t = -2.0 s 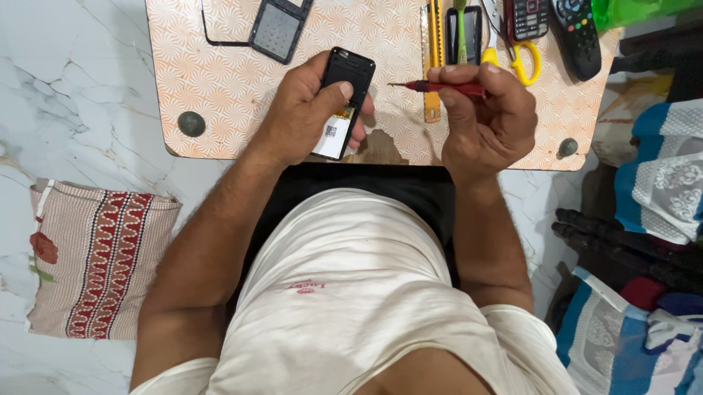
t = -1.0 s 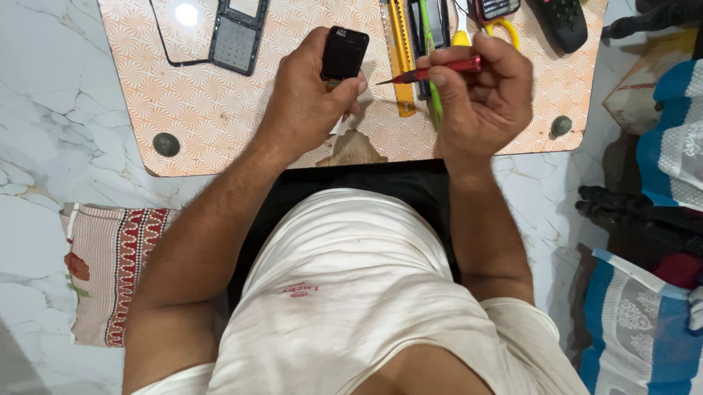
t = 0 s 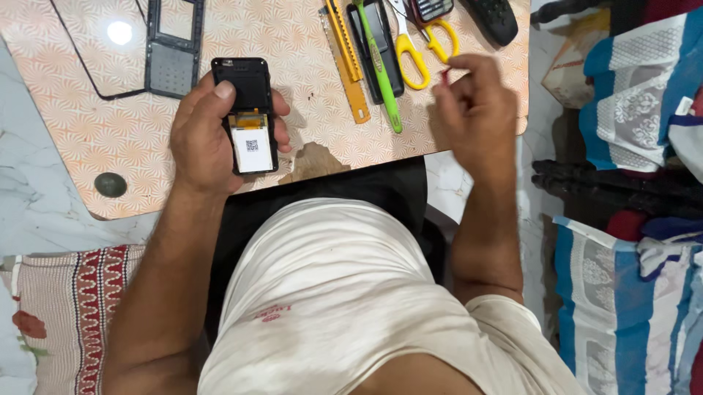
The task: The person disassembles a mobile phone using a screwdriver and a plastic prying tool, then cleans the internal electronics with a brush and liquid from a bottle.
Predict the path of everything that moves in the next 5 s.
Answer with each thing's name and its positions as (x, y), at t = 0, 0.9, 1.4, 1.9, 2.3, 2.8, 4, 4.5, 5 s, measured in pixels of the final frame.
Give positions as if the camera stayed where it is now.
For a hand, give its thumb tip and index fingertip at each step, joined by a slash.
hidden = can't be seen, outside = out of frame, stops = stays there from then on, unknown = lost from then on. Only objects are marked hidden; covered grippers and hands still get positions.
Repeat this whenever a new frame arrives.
red screwdriver: (446, 78) (411, 96) (388, 109) stops
flat yellow blade strip: (346, 68) (346, 68) (346, 68) (294, 68) (255, 85) stops
yellow utility knife: (344, 35) (344, 35) (344, 35) (344, 35) outside (333, 6) (291, 101) (284, 100) (293, 102)
left hand: (223, 86)/(256, 78) (230, 90)/(260, 80) (233, 88)/(264, 78) (222, 92)/(255, 87) (227, 89)/(257, 84) (228, 91)/(259, 83) (220, 94)/(253, 84) (230, 100)/(256, 77) (205, 92)/(266, 95)
right hand: (439, 84)/(454, 63) (338, 68)/(346, 49) (336, 19)/(340, 11) (333, 95)/(329, 65) outside outside (295, 108)/(312, 116) (294, 107)/(309, 112) (300, 110)/(317, 116)

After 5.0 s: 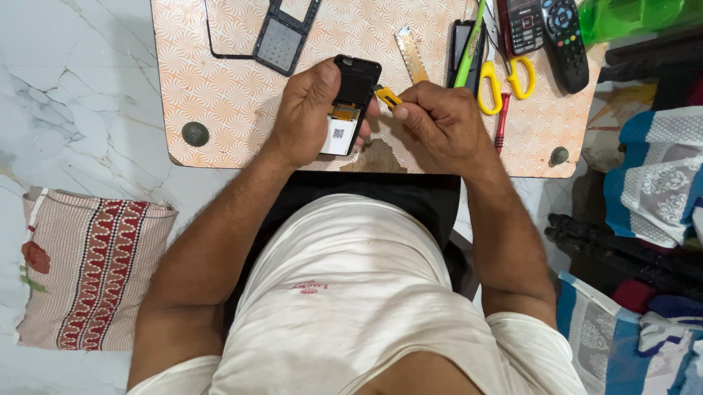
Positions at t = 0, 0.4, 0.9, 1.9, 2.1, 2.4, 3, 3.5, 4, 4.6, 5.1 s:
opened black mobile phone: (347, 105) (344, 106) (345, 103) (343, 97) (341, 99) (337, 94) (334, 94) (340, 98) (340, 104) stops
flat yellow blade strip: (415, 65) (415, 65) (415, 65) (415, 65) (415, 65) (409, 84) (397, 77) (431, 78) (416, 82) (416, 90) (426, 97)
yellow utility knife: (391, 100) (390, 101) (397, 88) (440, 5) (452, 8) (469, 11) stops
left hand: (326, 70)/(366, 88) (321, 63)/(363, 86) (324, 64)/(362, 79) (331, 62)/(361, 69) (328, 67)/(358, 71) (314, 57)/(353, 71) (302, 49)/(359, 59) (311, 58)/(361, 64) (305, 56)/(365, 62) (307, 61)/(362, 66) (313, 67)/(364, 75)
right hand: (395, 109)/(402, 118) (393, 109)/(398, 107) (401, 97)/(408, 102) (446, 16)/(446, 19) (440, 10)/outside (406, 93)/(418, 63) (413, 87)/(421, 72) (437, 64)/(429, 48) (432, 70)/(427, 61) (421, 88)/(427, 70) (433, 93)/(433, 80)

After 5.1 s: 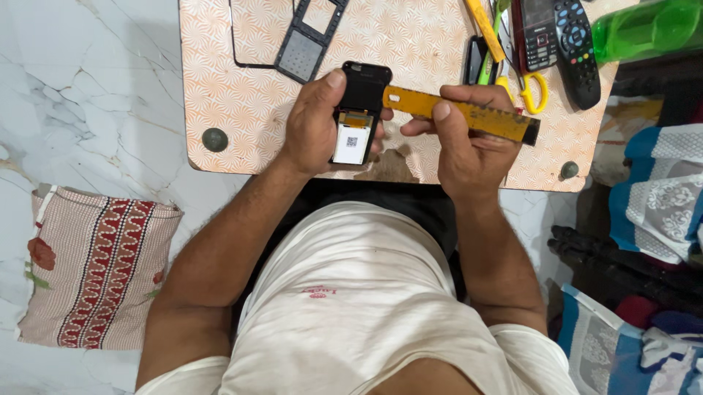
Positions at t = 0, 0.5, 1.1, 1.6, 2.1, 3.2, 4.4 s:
right hand: (449, 106)/(450, 93) (446, 102)/(450, 93) (434, 101)/(438, 81) (438, 109)/(438, 90) (442, 107)/(440, 91) (417, 104)/(418, 90) (420, 110)/(422, 96)

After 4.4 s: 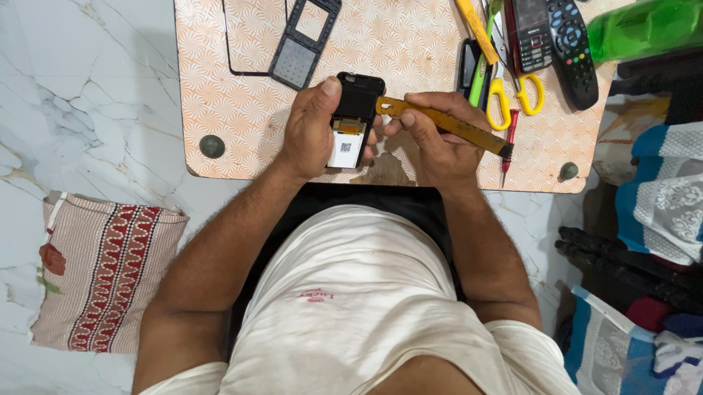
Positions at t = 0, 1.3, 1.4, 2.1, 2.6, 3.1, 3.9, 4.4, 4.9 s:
opened black mobile phone: (353, 121) (354, 119) (352, 119) (356, 102) (355, 97) (352, 108) (375, 143) (367, 117) (343, 108)
flat yellow blade strip: (445, 124) (427, 113) (420, 111) (417, 97) (444, 103) (474, 110) (460, 100) (495, 105) (407, 137)
left hand: (328, 83)/(371, 102) (327, 83)/(384, 75) (327, 84)/(383, 76) (361, 122)/(372, 61) (366, 106)/(371, 61) (342, 93)/(367, 85) (364, 116)/(400, 124) (351, 89)/(389, 92) (324, 78)/(369, 80)
right hand: (411, 114)/(412, 100) (383, 105)/(391, 90) (377, 104)/(383, 88) (374, 96)/(379, 90) (359, 102)/(366, 98) (405, 108)/(417, 85) (408, 125)/(413, 111) (441, 124)/(450, 108) (418, 161)/(418, 131)

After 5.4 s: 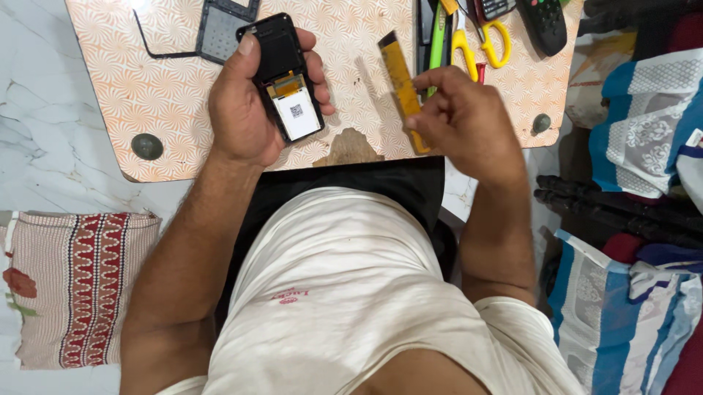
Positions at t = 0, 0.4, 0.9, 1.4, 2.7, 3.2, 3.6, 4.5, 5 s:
opened black mobile phone: (285, 80) (288, 78) (293, 78) (297, 85) (303, 94) (294, 90) (293, 95) (293, 102) (299, 106)
red screwdriver: (481, 77) (481, 77) (481, 77) (481, 77) (464, 104) (387, 54) (378, 57) (377, 81) (386, 82)
flat yellow blade strip: (404, 92) (367, 60) stops
left hand: (241, 38)/(305, 48) (244, 33)/(310, 45) (247, 35)/(310, 35) (269, 41)/(316, 41) (263, 35)/(328, 53) (249, 28)/(322, 47) (244, 33)/(315, 47) (242, 37)/(320, 63) (254, 36)/(327, 68)
right hand: (408, 118)/(413, 87) (418, 98)/(424, 85) (507, 68)/(518, 54) (502, 78)/(511, 63) (471, 97)/(470, 86) (390, 58)/(400, 39) (383, 62)/(390, 41) (367, 83)/(372, 71) (380, 82)/(384, 72)

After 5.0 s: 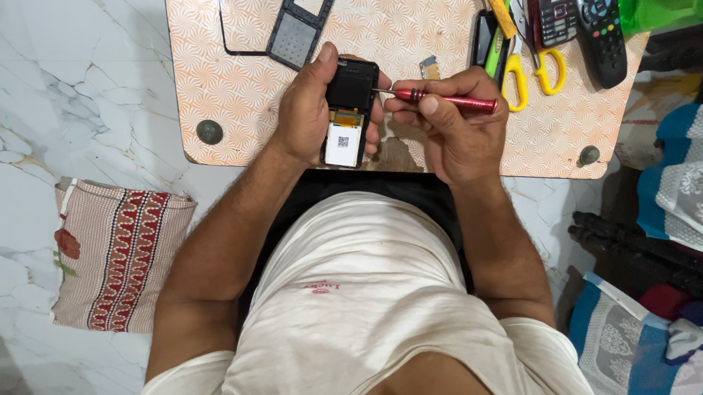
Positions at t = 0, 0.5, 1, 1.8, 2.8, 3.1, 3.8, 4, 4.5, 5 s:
red screwdriver: (437, 99) (436, 98) (430, 95) (421, 125) (391, 151) (390, 153) (417, 105) (403, 93) (399, 89) (395, 88)
left hand: (320, 45)/(379, 81) (319, 46)/(382, 84) (323, 44)/(385, 77) (318, 44)/(387, 61) (321, 45)/(380, 71) (323, 46)/(384, 77) (321, 47)/(385, 65) (336, 63)/(384, 62) stops
right hand: (430, 98)/(435, 89) (436, 95)/(439, 87) (436, 94)/(435, 88) (409, 125)/(421, 115) (381, 142)/(386, 139) (382, 146)/(390, 145) (403, 116)/(459, 79) (394, 105)/(440, 75) (386, 100)/(427, 70) (376, 94)/(409, 64)

